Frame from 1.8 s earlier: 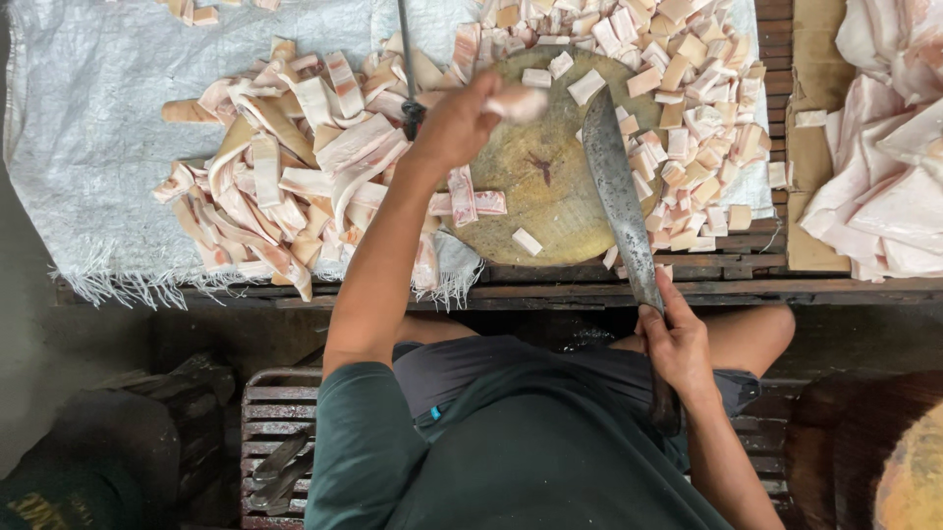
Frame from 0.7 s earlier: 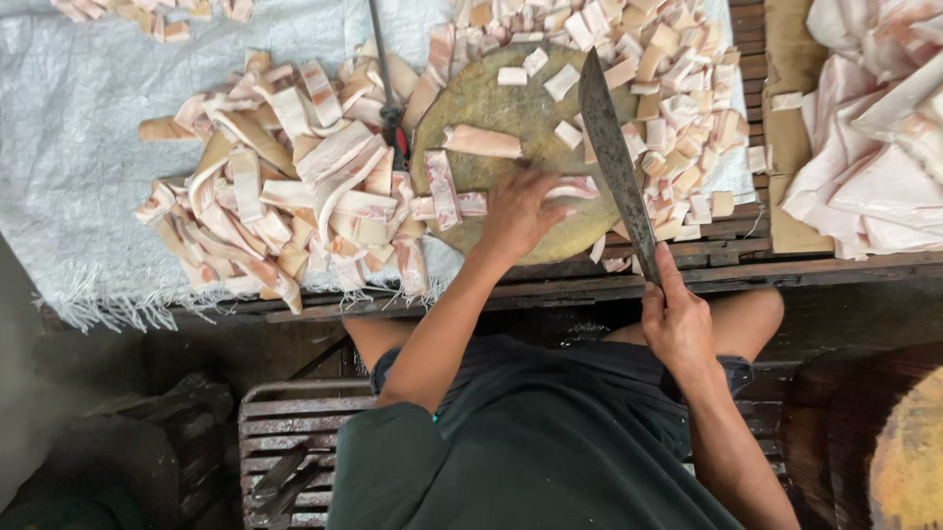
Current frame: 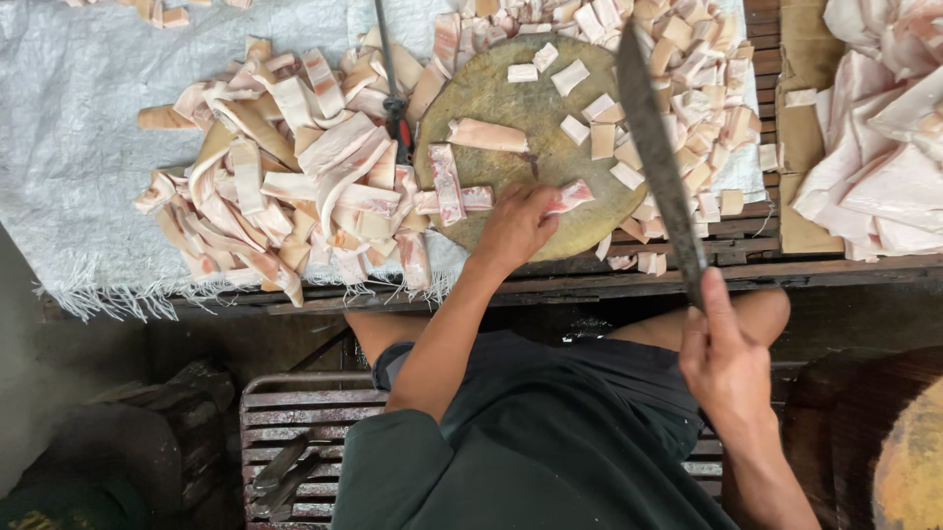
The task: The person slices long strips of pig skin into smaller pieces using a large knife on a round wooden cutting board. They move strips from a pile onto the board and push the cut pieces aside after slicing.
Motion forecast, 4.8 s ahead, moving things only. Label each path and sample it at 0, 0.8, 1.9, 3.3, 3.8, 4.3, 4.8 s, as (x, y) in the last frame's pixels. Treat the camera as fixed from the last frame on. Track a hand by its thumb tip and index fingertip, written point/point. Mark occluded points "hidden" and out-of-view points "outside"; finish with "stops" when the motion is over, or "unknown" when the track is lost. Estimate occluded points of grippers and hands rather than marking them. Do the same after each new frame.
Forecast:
large knife: (665, 177) (583, 217) (575, 228) (671, 154) (663, 167) (629, 178) (599, 216)
tan pig skin strip: (488, 135) (488, 135) (488, 135) (573, 222) (565, 224) (566, 215) (563, 216)
pink meaty pig skin strip: (561, 199) (545, 211) (540, 213) hidden hidden hidden hidden
left hand: (554, 220)/(554, 201) (535, 230)/(527, 209) (534, 234)/(532, 210) (553, 245)/(555, 225) (550, 239)/(551, 220) stops
right hand: (690, 318)/(711, 272) (638, 325)/(640, 280) (635, 331)/(632, 283) (692, 293)/(716, 250) (688, 308)/(708, 262) (671, 310)/(686, 266) (662, 316)/(668, 273)

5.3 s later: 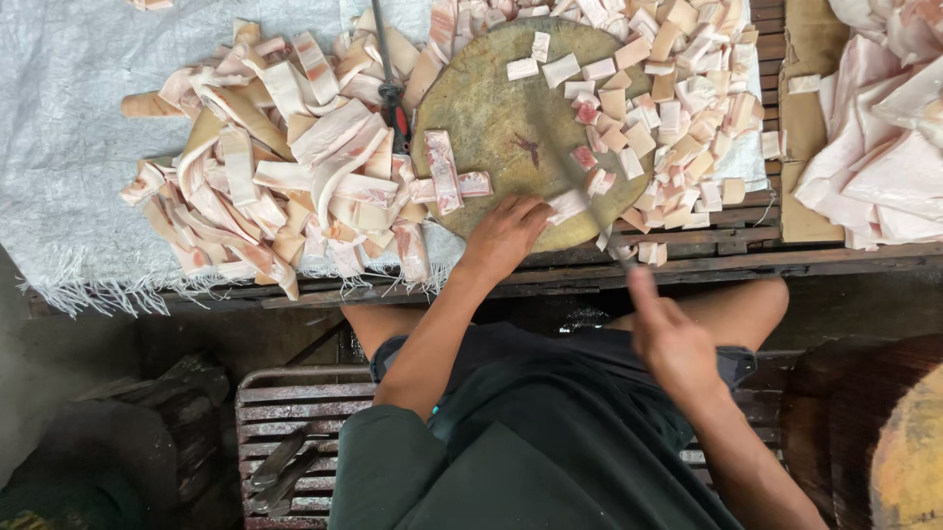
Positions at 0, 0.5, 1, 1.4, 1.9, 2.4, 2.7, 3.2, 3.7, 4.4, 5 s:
large knife: (585, 194) (628, 180) (598, 218) (617, 178) (638, 176) (692, 147) (714, 148) (655, 184) (631, 185) (621, 183) (567, 236)
short pink pig skin strip: (457, 185) (457, 185) (457, 185) (456, 179) (554, 185) (577, 195) (577, 192) (567, 201) (558, 209) (554, 211) hidden
red-speckled pig skin strip: (442, 171) (442, 171) (442, 171) (437, 157) (487, 168) (487, 168) (487, 168) (487, 168) (487, 168) (487, 168) (477, 155)
left hand: (545, 229)/(547, 212) (544, 230)/(542, 217) (475, 211)/(482, 178) (467, 186)/(463, 170) (571, 202)/(567, 169) (585, 215)/(584, 180) (560, 224)/(561, 180) (547, 228)/(547, 196) (552, 222)/(547, 198) (538, 219)/(526, 188) (461, 168)/(450, 148)
right hand: (651, 314)/(650, 283) (647, 316)/(659, 275) (655, 330)/(660, 282) (666, 277)/(668, 234) (664, 278)/(677, 236) (695, 286)/(727, 242) (709, 297)/(745, 262) (681, 307)/(700, 266) (669, 306)/(684, 262) (644, 321)/(658, 279) (629, 340)/(629, 294)

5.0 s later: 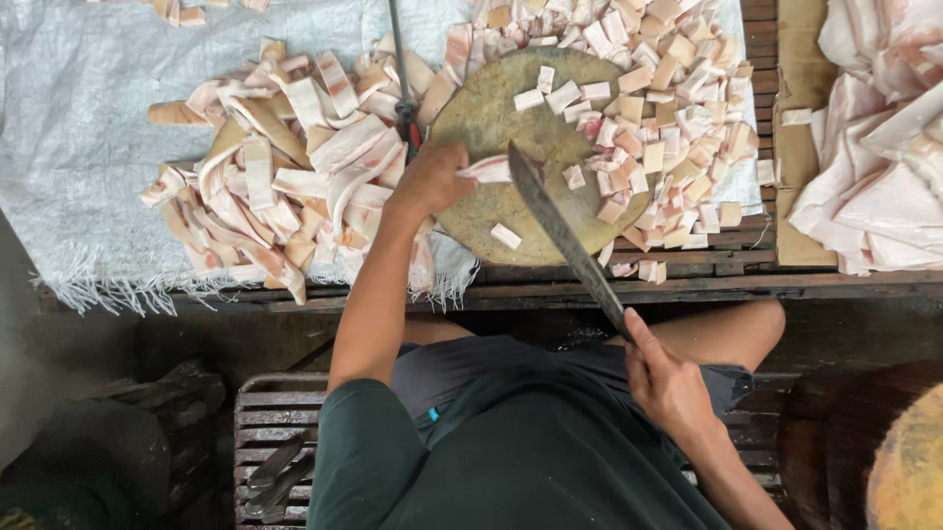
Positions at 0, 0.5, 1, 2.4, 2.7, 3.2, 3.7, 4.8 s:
large knife: (573, 250) (613, 198) (665, 165) (570, 231) (637, 190) (593, 210) (569, 220) (617, 193)
red-speckled pig skin strip: (488, 169) (496, 175) (540, 225) (547, 221) (535, 228) (525, 234) (519, 240) hidden
long curved pig skin strip: (355, 171) (355, 171) (355, 171) (355, 171) (355, 171) (355, 171) (355, 171) (553, 222)
left hand: (471, 181)/(462, 162) (496, 186)/(496, 164) (518, 251)/(514, 223) (530, 242)/(524, 225) (530, 242)/(520, 223) (528, 246)/(516, 225) (511, 254)/(502, 228) (523, 254)/(541, 229)
right hand: (632, 355)/(633, 310) (654, 292)/(657, 250) (676, 305)/(703, 265) (634, 331)/(632, 291) (660, 327)/(678, 289) (639, 335)/(650, 295) (616, 328)/(623, 283) (650, 291)/(663, 248)

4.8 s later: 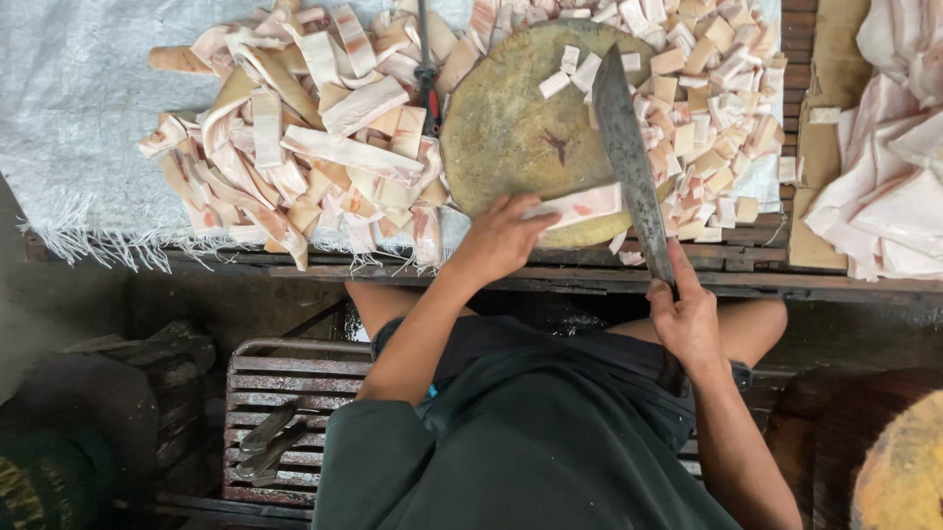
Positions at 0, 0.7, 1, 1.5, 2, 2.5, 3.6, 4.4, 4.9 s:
large knife: (637, 184) (629, 186) (694, 161) (660, 182) (632, 183) (595, 215) (582, 213) (699, 152) (682, 167)
long curved pig skin strip: (567, 209) (567, 214) (553, 214) (547, 217) (555, 215) (549, 218) (546, 218) (551, 206) (553, 212)
left hand: (536, 239)/(556, 215) (536, 246)/(541, 223) (525, 245)/(529, 224) (527, 245)/(530, 227) (536, 242)/(538, 223) (531, 241)/(533, 224) (543, 234)/(542, 215) (545, 230)/(537, 206) (549, 236)/(532, 213)
right hand: (660, 286)/(677, 243) (667, 313)/(682, 270) (689, 314)/(725, 284) (673, 323)/(694, 283) (661, 317)/(681, 277) (641, 314)/(647, 274) (632, 319)/(638, 272) (658, 309)/(683, 278) (654, 321)/(680, 289)

